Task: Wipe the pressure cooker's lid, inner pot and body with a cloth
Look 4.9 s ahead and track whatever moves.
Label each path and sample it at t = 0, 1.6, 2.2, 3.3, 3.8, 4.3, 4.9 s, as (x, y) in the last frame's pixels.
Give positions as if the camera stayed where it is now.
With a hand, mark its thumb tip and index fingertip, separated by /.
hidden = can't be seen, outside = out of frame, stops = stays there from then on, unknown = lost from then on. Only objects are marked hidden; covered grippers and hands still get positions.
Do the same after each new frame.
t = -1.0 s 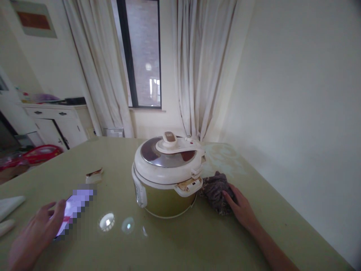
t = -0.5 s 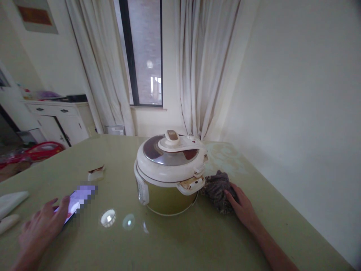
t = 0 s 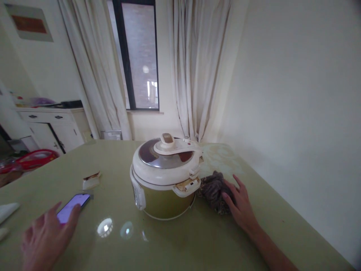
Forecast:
gray patterned cloth: (216, 192) (152, 178) (149, 159) (182, 146) (177, 133) (147, 149) (177, 150)
right hand: (223, 193)/(223, 181) (160, 184)/(161, 168) (155, 174)/(149, 154) (181, 146)/(185, 135) (176, 133)/(176, 128) (137, 169)/(141, 156) (178, 162)/(177, 151)

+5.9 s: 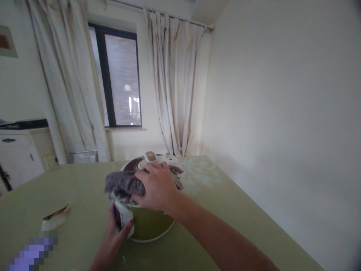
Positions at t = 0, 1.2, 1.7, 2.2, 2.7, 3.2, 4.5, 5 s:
gray patterned cloth: (130, 184) (169, 154) (181, 164) (179, 163) (175, 166) (174, 162) (132, 188) (119, 196)
right hand: (127, 200)/(134, 182) (158, 151)/(157, 150) (178, 165)/(175, 157) (179, 160)/(178, 155) (178, 169)/(176, 160) (173, 160)/(173, 156) (129, 199)/(133, 183) (120, 195)/(119, 183)

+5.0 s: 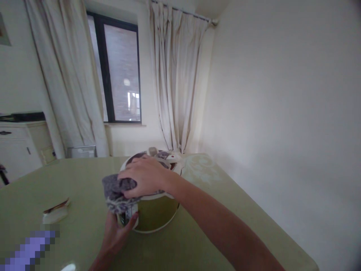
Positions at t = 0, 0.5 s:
gray patterned cloth: (123, 190) (180, 172)
right hand: (124, 189)/(122, 178) (185, 171)/(183, 168)

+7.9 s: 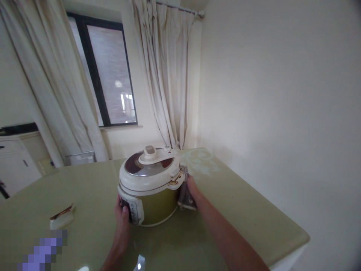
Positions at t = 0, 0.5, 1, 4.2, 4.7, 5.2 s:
gray patterned cloth: (186, 192) (141, 210) (128, 194) hidden hidden (153, 189)
right hand: (183, 171)/(179, 170) (129, 220)/(124, 205) (111, 194)/(115, 185) (147, 147)/(148, 153) (147, 143)/(145, 147) (147, 139)/(146, 148)

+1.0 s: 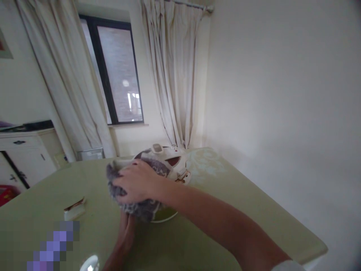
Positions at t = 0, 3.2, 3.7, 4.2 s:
gray patterned cloth: (135, 191) hidden hidden (159, 188)
right hand: (120, 191)/(123, 182) (154, 146)/(154, 152) (154, 142)/(152, 145) (154, 138)/(152, 147)

